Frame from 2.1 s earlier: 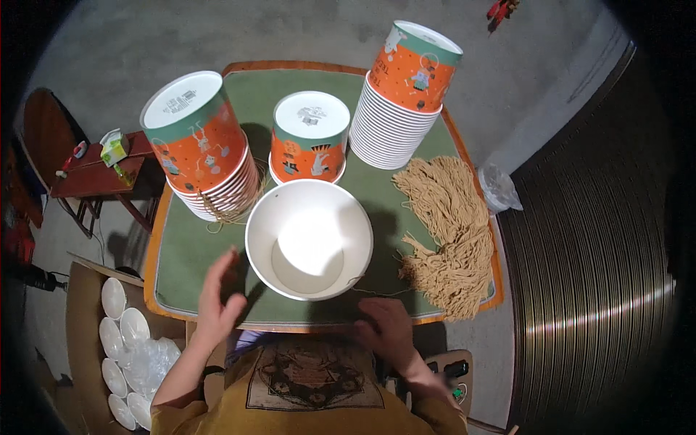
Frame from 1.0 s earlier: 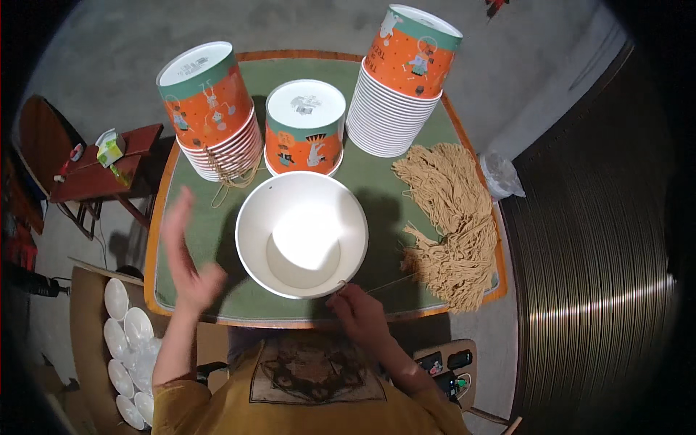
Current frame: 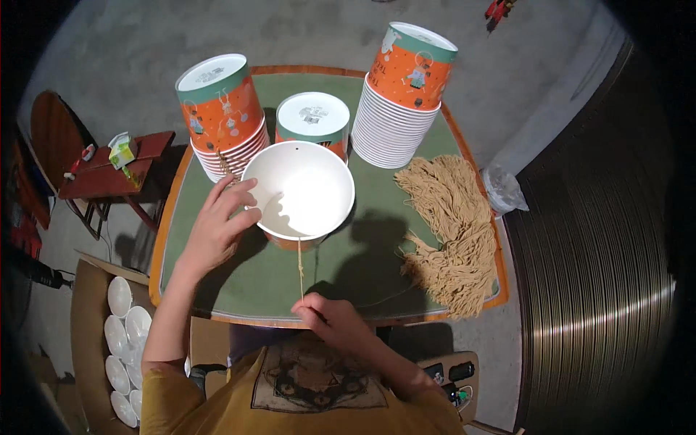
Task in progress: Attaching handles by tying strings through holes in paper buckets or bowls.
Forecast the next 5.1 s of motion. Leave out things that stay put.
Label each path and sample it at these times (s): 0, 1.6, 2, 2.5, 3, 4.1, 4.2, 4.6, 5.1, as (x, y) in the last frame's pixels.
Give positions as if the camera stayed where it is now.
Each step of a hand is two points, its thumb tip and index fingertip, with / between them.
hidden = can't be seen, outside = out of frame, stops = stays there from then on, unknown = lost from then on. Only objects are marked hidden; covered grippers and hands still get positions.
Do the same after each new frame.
orange and green paper bucket: (299, 195) (312, 163) (312, 155) (317, 159) (314, 154) (299, 188) stops
tan string: (301, 281) (317, 257) (302, 266) (282, 274) (316, 266) (357, 188) (357, 192) (347, 198) (350, 203)
left hand: (244, 222)/(255, 216) (311, 218)/(322, 227) (307, 195)/(318, 198) (304, 197)/(312, 204) (322, 242)/(331, 221) (341, 259)/(340, 226) (344, 261)/(347, 240) (338, 270)/(333, 262) (319, 254)/(316, 233)
right hand: (301, 311)/(298, 309) (316, 285)/(310, 294) (292, 309)/(294, 313) (269, 303)/(270, 308) (314, 325)/(309, 321) (392, 191)/(386, 198) (395, 195)/(388, 204) (370, 252)/(363, 242) (347, 262)/(353, 264)

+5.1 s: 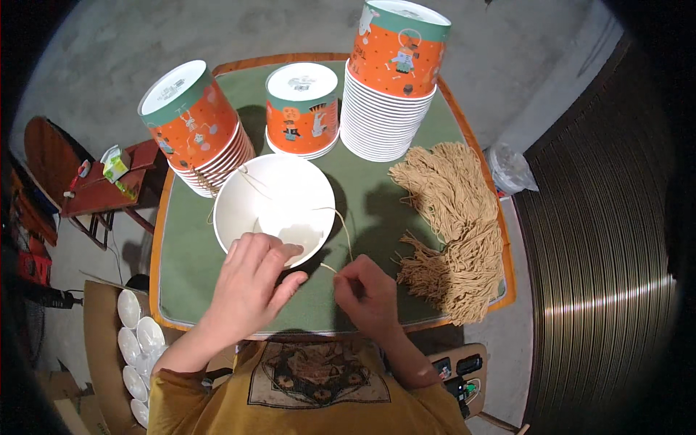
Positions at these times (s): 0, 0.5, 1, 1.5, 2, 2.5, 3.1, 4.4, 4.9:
tan string: (335, 211) (335, 210) (333, 210) (330, 219) (332, 217) (331, 216) (319, 219) (307, 206) (260, 196)
left hand: (300, 276)/(294, 256) (297, 272)/(299, 246) (296, 270)/(299, 241) (306, 280)/(300, 266) (299, 268)/(293, 254) (301, 265)/(304, 238) (295, 232)/(295, 235) (319, 240)/(323, 248) (314, 238)/(323, 241)
right hand: (334, 278)/(341, 280) (320, 272)/(328, 275) (324, 271)/(328, 271) (314, 286)/(318, 279) (317, 273)/(324, 274) (311, 264)/(319, 266) (323, 266)/(333, 262) (335, 241)/(338, 230) (308, 257)/(309, 254)

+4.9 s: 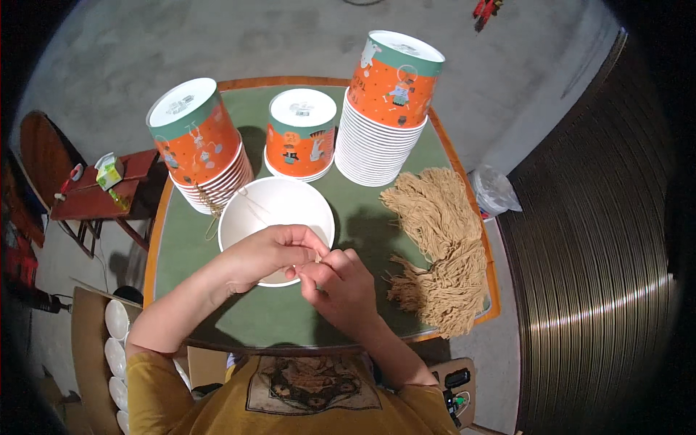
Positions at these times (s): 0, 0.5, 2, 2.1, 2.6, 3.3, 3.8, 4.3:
left hand: (315, 256)/(322, 259) (308, 258)/(318, 247) (307, 261)/(304, 255) (306, 261)/(301, 256) (310, 263)/(310, 242) (312, 259)/(310, 235) (312, 263)/(312, 238) (316, 271)/(328, 241)
right hand: (307, 274)/(310, 270) (319, 272)/(327, 258) (314, 264)/(324, 260) (313, 267)/(323, 262) (322, 261)/(326, 257) (320, 278)/(327, 274) (328, 267)/(333, 264) (328, 266)/(333, 262)

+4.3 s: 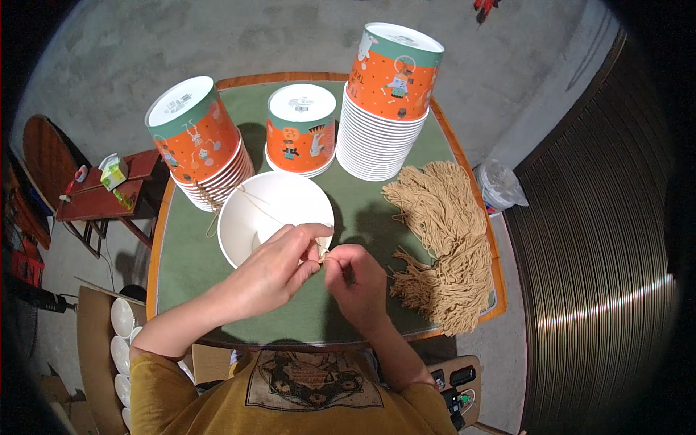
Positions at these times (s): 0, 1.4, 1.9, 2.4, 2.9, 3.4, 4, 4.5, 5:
orange and green paper bucket: (275, 223) (275, 223) (275, 223) (275, 223) (263, 217) (263, 216) (266, 210) (268, 208) (266, 202)
tan string: (274, 217) (269, 209) (266, 211) (288, 238) (288, 259) (285, 262) (294, 253) (294, 249) (305, 222)
left hand: (316, 267)/(327, 236) (309, 252)/(304, 248) (310, 257)/(306, 252) (292, 278)/(296, 265) (260, 284)/(263, 280) (268, 278)/(278, 281) (263, 270)/(275, 271) (255, 259)/(263, 262) (242, 266)/(245, 248)
right hand: (328, 261)/(333, 257) (314, 273)/(324, 266) (313, 266)/(324, 261) (311, 294)/(321, 289) (293, 317)/(290, 314) (283, 321)/(281, 314) (286, 305)/(285, 295) (283, 311)/(274, 304) (315, 260)/(304, 248)

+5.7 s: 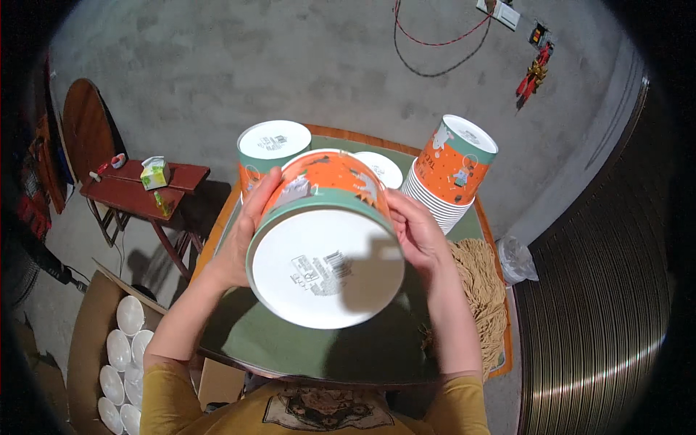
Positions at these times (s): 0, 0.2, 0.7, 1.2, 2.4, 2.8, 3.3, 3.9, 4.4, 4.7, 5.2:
orange and green paper bucket: (324, 237) (314, 195) (303, 128) (277, 130) (277, 165) stops
tan string: (352, 238) (346, 227) (326, 189) (315, 167) (301, 219) (302, 231) (301, 228) (300, 231) (296, 241) stops
left hand: (295, 265)/(265, 172) (284, 249)/(233, 137) (280, 168)/(242, 68) (267, 151)/(227, 83) (251, 184)/(241, 144) (255, 206)/(240, 165) unknown
right hand: (390, 192)/(378, 192) (379, 161)/(369, 159) (355, 111)/(346, 110) (333, 127)/(325, 119) (318, 202)/(313, 186) (313, 215)/(319, 193) (311, 212)/(316, 203) (306, 217)/(306, 207) (294, 173)/(310, 125) (285, 166)/(292, 152) (280, 161)/(289, 148)

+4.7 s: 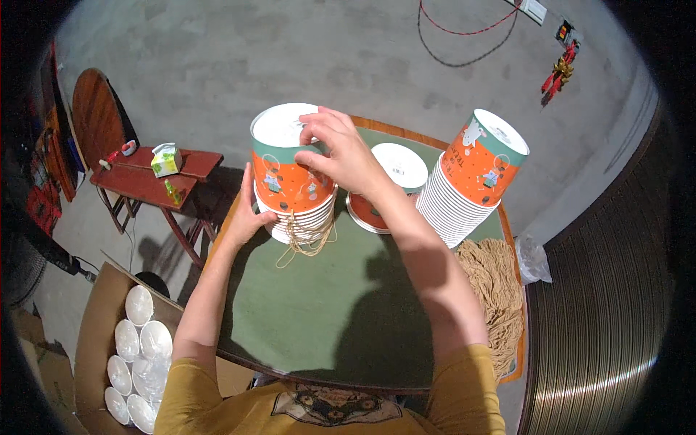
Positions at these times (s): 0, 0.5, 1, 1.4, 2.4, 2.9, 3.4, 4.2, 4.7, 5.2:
orange and green paper bucket: (394, 183) (394, 183) (394, 183) (394, 183) (387, 180) (402, 177) (404, 172) (422, 184) (397, 270) (418, 281)
right hand: (300, 159)/(307, 143) (294, 153)/(304, 140) (293, 145)/(302, 130) (293, 155)/(302, 138) (394, 172)/(399, 167) (400, 171)/(405, 165) (391, 162)/(396, 156) (476, 209)/(475, 204) (415, 300)/(410, 292) (496, 320)/(492, 312)

